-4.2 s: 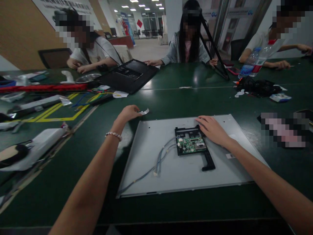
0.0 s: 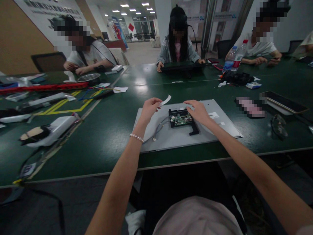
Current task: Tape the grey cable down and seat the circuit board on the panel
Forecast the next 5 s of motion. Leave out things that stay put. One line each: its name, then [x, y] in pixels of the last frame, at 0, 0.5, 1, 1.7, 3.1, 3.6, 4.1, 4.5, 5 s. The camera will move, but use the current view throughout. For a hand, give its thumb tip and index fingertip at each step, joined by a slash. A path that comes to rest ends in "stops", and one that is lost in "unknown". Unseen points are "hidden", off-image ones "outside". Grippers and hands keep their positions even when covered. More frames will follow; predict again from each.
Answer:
white tape strip: [166, 101] [166, 119] [162, 125] [163, 125] [164, 127] [165, 128] [161, 124] stops
left hand: [160, 104]/[162, 103] [162, 116]/[165, 118] [163, 121]/[164, 122] [160, 124]/[161, 122] [162, 125]/[161, 124] [164, 127]/[160, 123] [167, 110]/[159, 118] [161, 111]/[157, 115] [157, 107]/[155, 111]
right hand: [188, 108]/[183, 103] [177, 120]/[172, 121] [170, 130]/[167, 130] [169, 129]/[167, 131] [169, 134]/[169, 136] [174, 124]/[171, 124] [211, 106]/[210, 101] [204, 115]/[204, 106] [199, 117]/[203, 107]

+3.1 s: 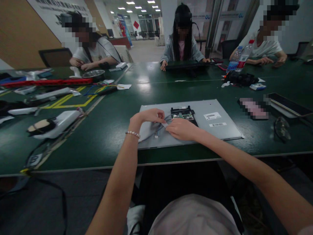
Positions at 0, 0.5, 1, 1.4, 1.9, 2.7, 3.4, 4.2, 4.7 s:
grey metal display panel: [184, 124] [184, 124] [184, 124] [184, 124] [183, 123] [167, 122] [147, 119] [135, 116] [134, 114]
green circuit board in black bracket: [183, 117] [183, 117] [183, 117] [183, 117] [183, 117] [183, 117] [183, 117] [183, 117] [127, 108]
left hand: [163, 123]/[162, 122] [165, 125]/[161, 121] [169, 108]/[161, 116] [163, 108]/[159, 113] [159, 104]/[157, 109] [161, 106]/[158, 111] [163, 105]/[161, 110] [159, 105]/[158, 108] [145, 110]/[139, 106]
right hand: [170, 132]/[170, 134] [175, 122]/[172, 122] [212, 106]/[212, 101] [206, 115]/[206, 106] [201, 116]/[204, 107] [185, 117]/[191, 108] [166, 113]/[171, 106] [156, 113]/[159, 104] [152, 107]/[158, 102]

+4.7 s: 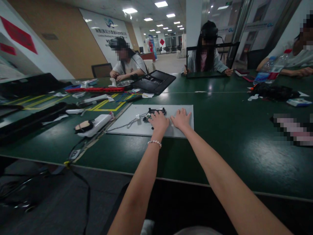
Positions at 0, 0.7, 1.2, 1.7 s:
green circuit board in black bracket: [153, 116] [149, 110] [153, 111] [150, 112]
left hand: [167, 117]/[162, 113] [157, 109]/[156, 108] [152, 107]/[148, 107] [137, 118]/[137, 116]

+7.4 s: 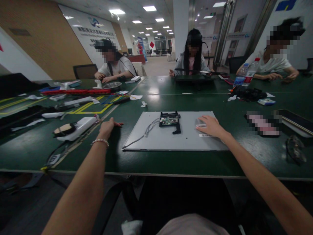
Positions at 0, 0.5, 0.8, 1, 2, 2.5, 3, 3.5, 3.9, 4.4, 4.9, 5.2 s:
grey metal display panel: [178, 130] [182, 130] [185, 131] stops
green circuit board in black bracket: [169, 121] [169, 121] [169, 121] [169, 121] [172, 118] [173, 117] [176, 115] [179, 118] [180, 121] [182, 123] [184, 126] [186, 127]
right hand: [197, 127]/[198, 119] [202, 127]/[205, 117] [205, 127]/[207, 118] [207, 122]/[208, 115] [207, 123]/[207, 117] [206, 123]/[206, 117] [206, 121]/[206, 116] [207, 122]/[206, 117] [208, 122]/[207, 117] [210, 124]/[209, 118] [206, 121]/[205, 114] [202, 124]/[200, 117]

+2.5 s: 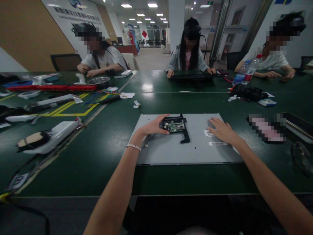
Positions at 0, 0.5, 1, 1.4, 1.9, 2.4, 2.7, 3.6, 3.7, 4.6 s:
green circuit board in black bracket: [175, 126] [178, 123] [180, 125] [181, 129] [183, 131] [186, 133] [187, 134] stops
left hand: [168, 133]/[170, 114] [170, 134]/[172, 113] [172, 135]/[174, 114] [172, 138]/[175, 116] [172, 139]/[176, 117] [174, 141]/[178, 118] [176, 140]/[180, 118] [136, 107]/[137, 107] [136, 106]/[137, 107] [171, 115]/[169, 116]
right hand: [209, 128]/[208, 120] [209, 127]/[208, 120] [209, 127]/[208, 121] [211, 128]/[209, 121] [212, 129]/[211, 121] [209, 127]/[207, 118] [205, 130]/[202, 121] [204, 132]/[200, 123] [204, 132]/[200, 123] [208, 135]/[204, 126]

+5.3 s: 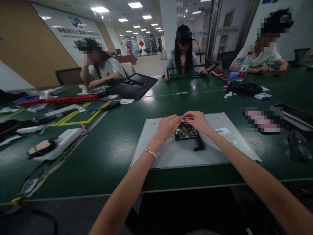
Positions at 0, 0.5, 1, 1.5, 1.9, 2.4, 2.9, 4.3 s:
left hand: [181, 120]/[180, 121] [181, 122]/[180, 124] [167, 120]/[167, 123] [166, 120]/[167, 122] [167, 123]/[168, 124] [169, 123]/[167, 125] [170, 123]/[168, 126] [174, 122]/[176, 121]
right hand: [185, 119]/[182, 119] [186, 120]/[186, 119] [196, 117]/[190, 116] [191, 119]/[187, 119] [190, 121]/[187, 122] [190, 121]/[186, 122] [191, 122]/[187, 123] [188, 120]/[183, 114]

